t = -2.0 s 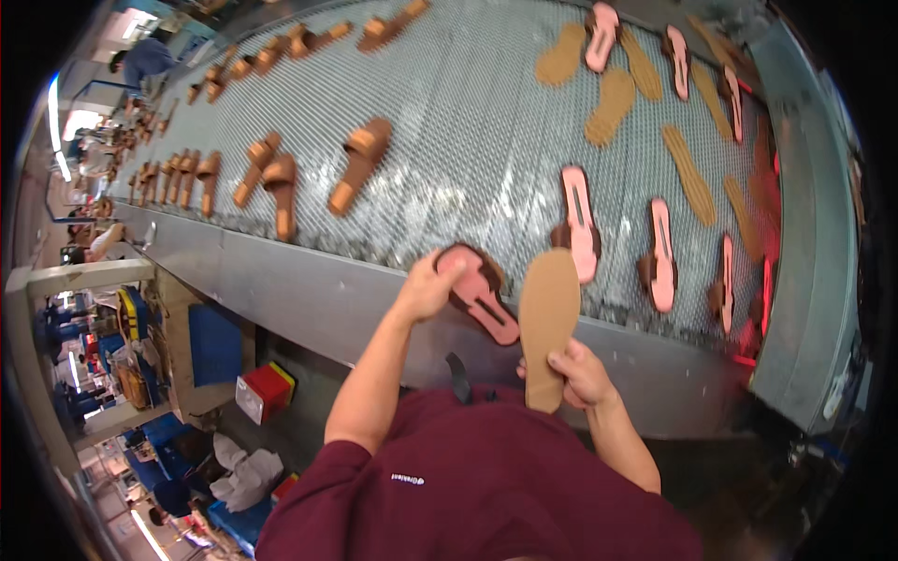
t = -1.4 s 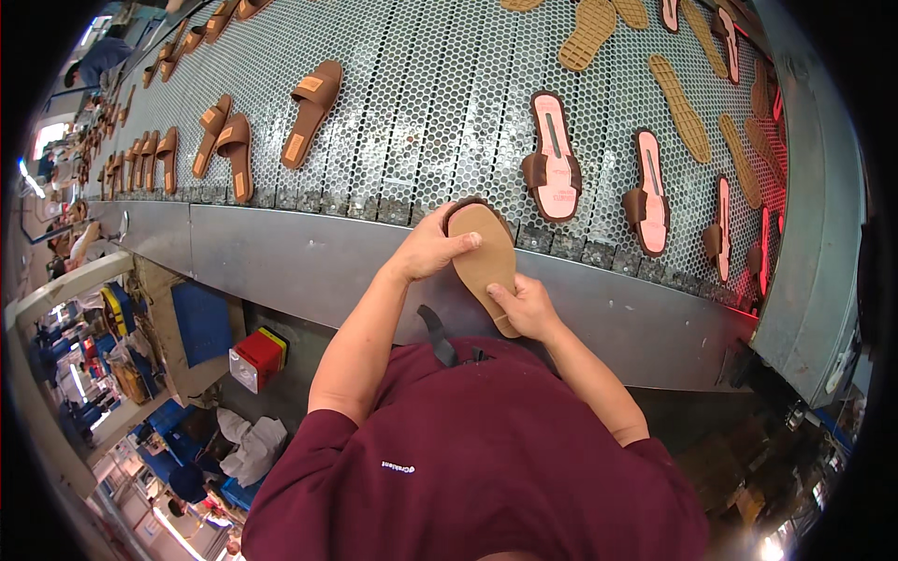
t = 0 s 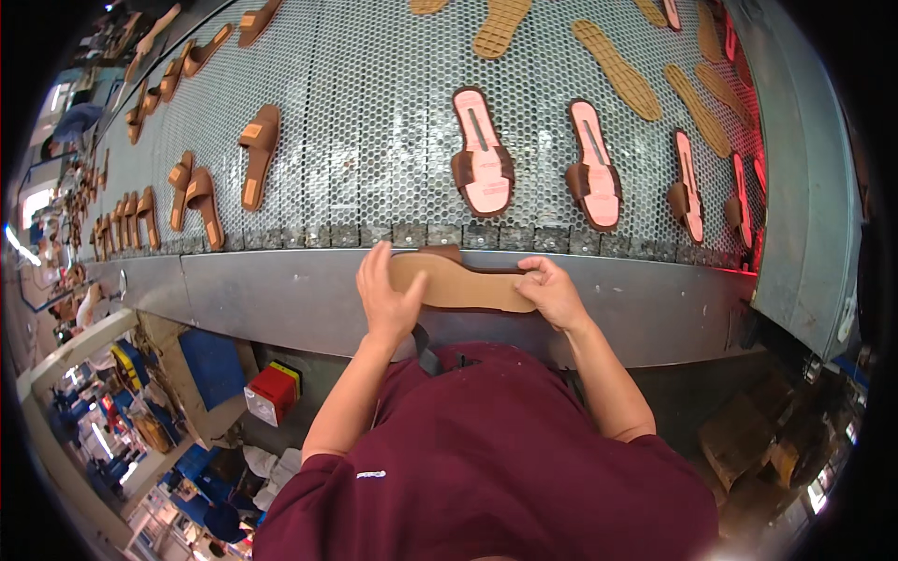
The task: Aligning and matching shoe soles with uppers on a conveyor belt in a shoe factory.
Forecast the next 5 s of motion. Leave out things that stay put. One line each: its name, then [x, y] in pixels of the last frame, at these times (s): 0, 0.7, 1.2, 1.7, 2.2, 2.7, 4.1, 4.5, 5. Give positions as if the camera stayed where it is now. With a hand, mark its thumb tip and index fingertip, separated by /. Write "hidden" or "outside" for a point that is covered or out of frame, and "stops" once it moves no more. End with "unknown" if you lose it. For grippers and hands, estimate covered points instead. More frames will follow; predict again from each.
brown sandal upper with pink underside: [446, 255] [440, 256] [449, 249] [403, 220] [315, 159] stops
tan shoe sole: [456, 285] [440, 282] [447, 276] [414, 255] hidden hidden hidden hidden hidden
brown sandal upper with pink underside: [481, 151] [481, 151] [481, 151] [481, 151] [481, 151] [443, 148] [557, 240] [571, 251] [545, 247]
tan shoe sole: [501, 25] [501, 25] [501, 25] [501, 25] [501, 25] [494, 23] [547, 277] [554, 278] [556, 283]
left hand: [422, 275]/[390, 246] [510, 305]/[506, 257] [518, 300]/[515, 255] [432, 263]/[404, 230] [442, 247]/[430, 234] [401, 185]/[398, 178] [536, 247]/[523, 230] [538, 245]/[532, 238] [506, 254]/[499, 242]
right hand: [516, 286]/[518, 272] [532, 269]/[509, 275] [528, 276]/[515, 278] [526, 243]/[543, 194] [466, 69]/[476, 31] [508, 64]/[522, 40] [546, 301]/[544, 297] [552, 301]/[550, 298] [594, 292]/[591, 281]

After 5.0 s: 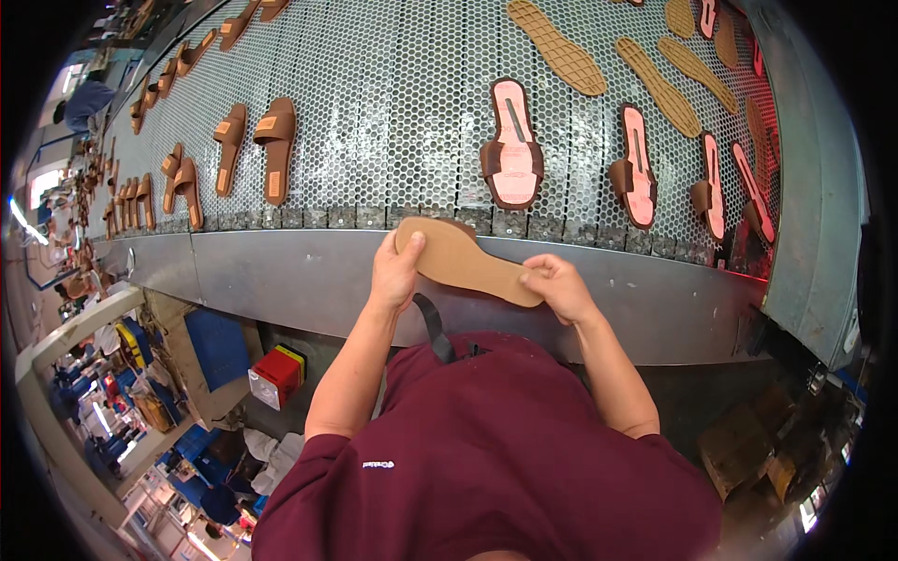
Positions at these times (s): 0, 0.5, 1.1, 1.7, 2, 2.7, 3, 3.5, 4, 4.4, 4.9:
brown sandal upper with pink underside: [457, 227] [439, 249] [454, 243] [454, 232] [335, 159] [321, 114] stops
tan shoe sole: [466, 264] [441, 272] [453, 268] [457, 256] hidden hidden hidden hidden hidden hidden hidden
brown sandal upper with pink underside: [512, 144] [512, 144] [512, 144] [512, 144] [512, 144] [498, 145] [469, 190] [536, 255] [537, 203] [570, 225] [582, 235]
tan shoe sole: [557, 48] [557, 48] [557, 48] [557, 48] [557, 48] [582, 34] [668, 214] [593, 259] [549, 264] [554, 265] [563, 267]
left hand: [420, 234]/[421, 224] [524, 290]/[515, 242] [531, 292]/[527, 244] [516, 287]/[513, 242] [352, 207]/[299, 199] [457, 170]/[457, 167] [433, 168]/[432, 159] [521, 229]/[510, 204] [543, 236]/[530, 212] [549, 234]/[538, 217] [549, 232]/[546, 221]
right hand: [522, 277]/[522, 266] [540, 255]/[547, 236] [549, 257]/[529, 269] [531, 278]/[535, 245] [568, 154]/[589, 110] [622, 56]/[619, 58] [704, 147]/[702, 154] [597, 286]/[584, 274] [551, 288]/[548, 283] [556, 289]/[552, 284] [566, 295]/[564, 287]

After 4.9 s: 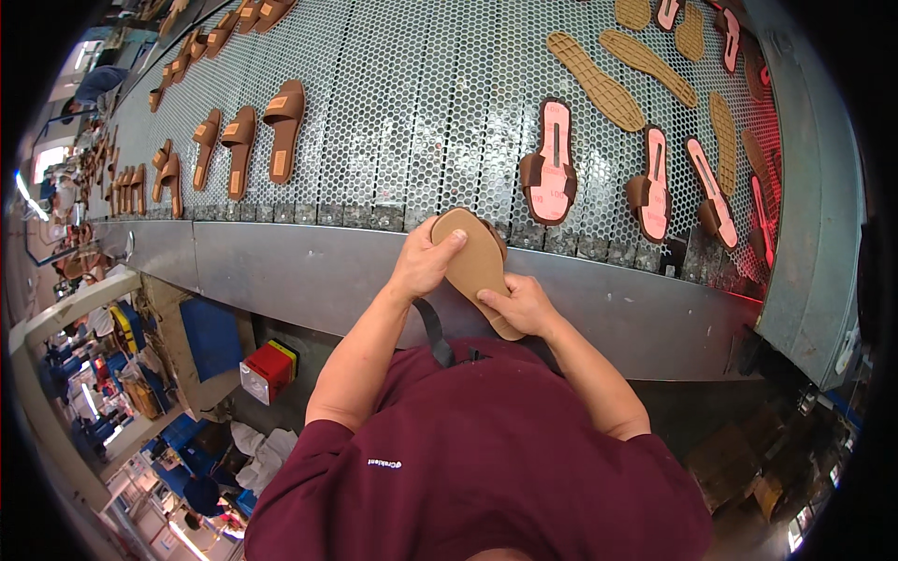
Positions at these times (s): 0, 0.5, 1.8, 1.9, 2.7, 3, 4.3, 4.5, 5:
brown sandal upper with pink underside: [495, 236] [512, 251] [465, 233] [466, 240] [382, 161] [373, 124] stops
brown sandal upper with pink underside: [550, 161] [550, 161] [550, 161] [550, 161] [550, 161] [550, 161] [528, 253] [527, 250] [542, 207]
tan shoe sole: [595, 81] [595, 81] [595, 81] [595, 81] [595, 81] [595, 81] [605, 265] [569, 272] [543, 268]
left hand: [460, 232]/[464, 222] [502, 300]/[501, 249] [526, 292]/[526, 245] [529, 294]/[528, 249] [405, 211]/[353, 179] [450, 221]/[435, 218] [507, 216]/[508, 210] [520, 222]/[514, 210] [544, 236]/[535, 218]
right hand: [481, 295]/[485, 289] [528, 279]/[529, 250] [539, 264]/[528, 264] [531, 275]/[530, 270] [584, 158]/[608, 119] [596, 125]/[606, 80] [610, 283]/[596, 271] [574, 286]/[566, 277] [549, 284]/[542, 277]

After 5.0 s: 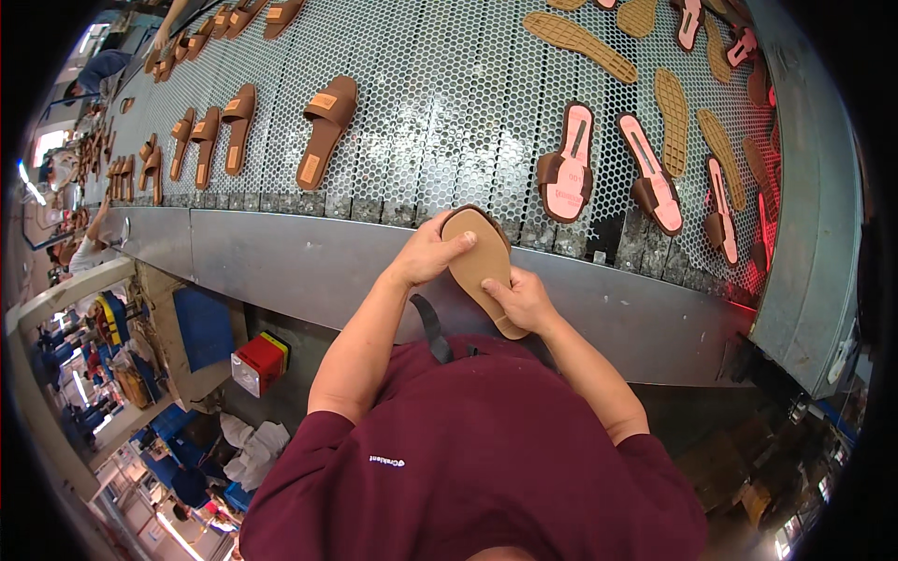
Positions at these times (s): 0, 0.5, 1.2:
brown sandal upper with pink underside: [474, 208] [512, 240] [514, 240]
tan shoe sole: [480, 266] [490, 268] [497, 276]
right hand: [485, 282]/[482, 275] [493, 283]/[490, 278] [503, 291]/[502, 289]

